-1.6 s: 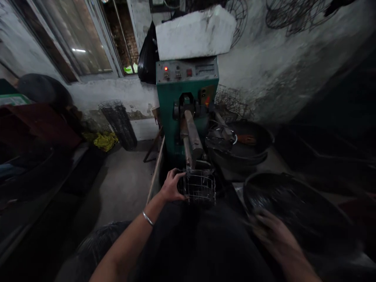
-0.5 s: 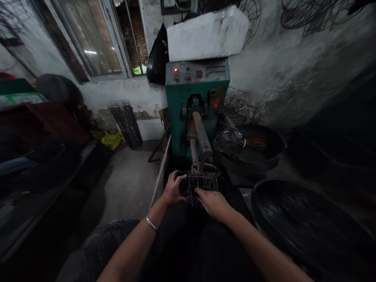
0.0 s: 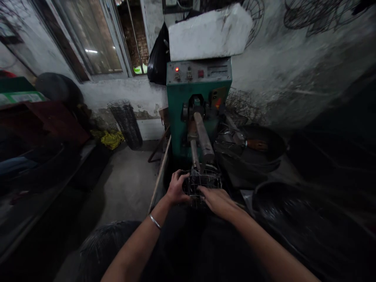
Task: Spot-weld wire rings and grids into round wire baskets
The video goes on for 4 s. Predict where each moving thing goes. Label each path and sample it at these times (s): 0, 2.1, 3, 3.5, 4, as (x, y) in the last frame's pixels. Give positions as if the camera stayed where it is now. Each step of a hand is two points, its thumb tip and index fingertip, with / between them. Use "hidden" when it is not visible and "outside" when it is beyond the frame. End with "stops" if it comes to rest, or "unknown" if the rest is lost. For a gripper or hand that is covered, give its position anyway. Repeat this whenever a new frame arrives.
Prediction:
round wire basket: (203, 186) (200, 179) (200, 178) (198, 175) (192, 178)
left hand: (193, 199)/(189, 174) (192, 179)/(185, 162) (194, 178)/(186, 161) (186, 191)/(173, 164) (182, 192)/(173, 168)
right hand: (204, 197)/(198, 189) (217, 214)/(220, 213) (222, 210)/(223, 210) (235, 211)/(221, 204) (199, 200)/(192, 190)

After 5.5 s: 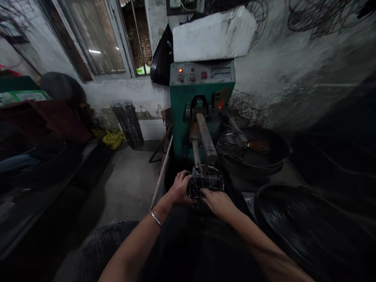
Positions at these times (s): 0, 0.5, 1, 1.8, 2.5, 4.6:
left hand: (195, 202)/(193, 175) (196, 203)/(194, 176) (197, 202)/(194, 176) (198, 200)/(194, 174) (198, 185)/(193, 163) (195, 206)/(191, 179)
right hand: (205, 198)/(201, 192) (207, 199)/(202, 192) (206, 198)/(202, 193) (207, 195)/(202, 190) (219, 204)/(213, 203) unknown

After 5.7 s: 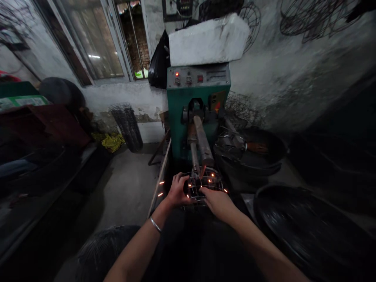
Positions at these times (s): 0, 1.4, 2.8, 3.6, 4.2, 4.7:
round wire basket: (204, 187) (197, 179) (204, 189) (205, 186) (202, 185) (201, 181)
left hand: (196, 203)/(189, 178) (187, 193)/(175, 167) (192, 207)/(188, 179) (196, 203)/(192, 177) (195, 191)/(189, 169) (193, 184)/(187, 164)
right hand: (206, 199)/(201, 193) (216, 212)/(212, 206) (203, 202)/(197, 196) (206, 200)/(201, 194) (219, 208)/(211, 202) (220, 218)/(212, 212)

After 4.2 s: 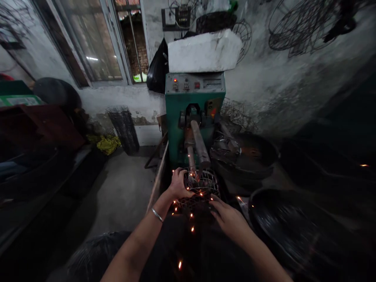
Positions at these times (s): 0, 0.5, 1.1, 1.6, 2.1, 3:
round wire basket: (199, 188) (198, 183) (197, 183) (199, 189) (194, 195) (202, 196)
left hand: (192, 194)/(187, 171) (191, 187)/(185, 166) (193, 187)/(181, 161) (185, 197)/(177, 174) (177, 213)/(170, 182) (187, 211)/(188, 173)
right hand: (216, 211)/(208, 204) (217, 220)/(209, 214) (223, 224)/(216, 218) (242, 193)/(237, 193) (209, 177)/(209, 184) (196, 176)/(204, 181)

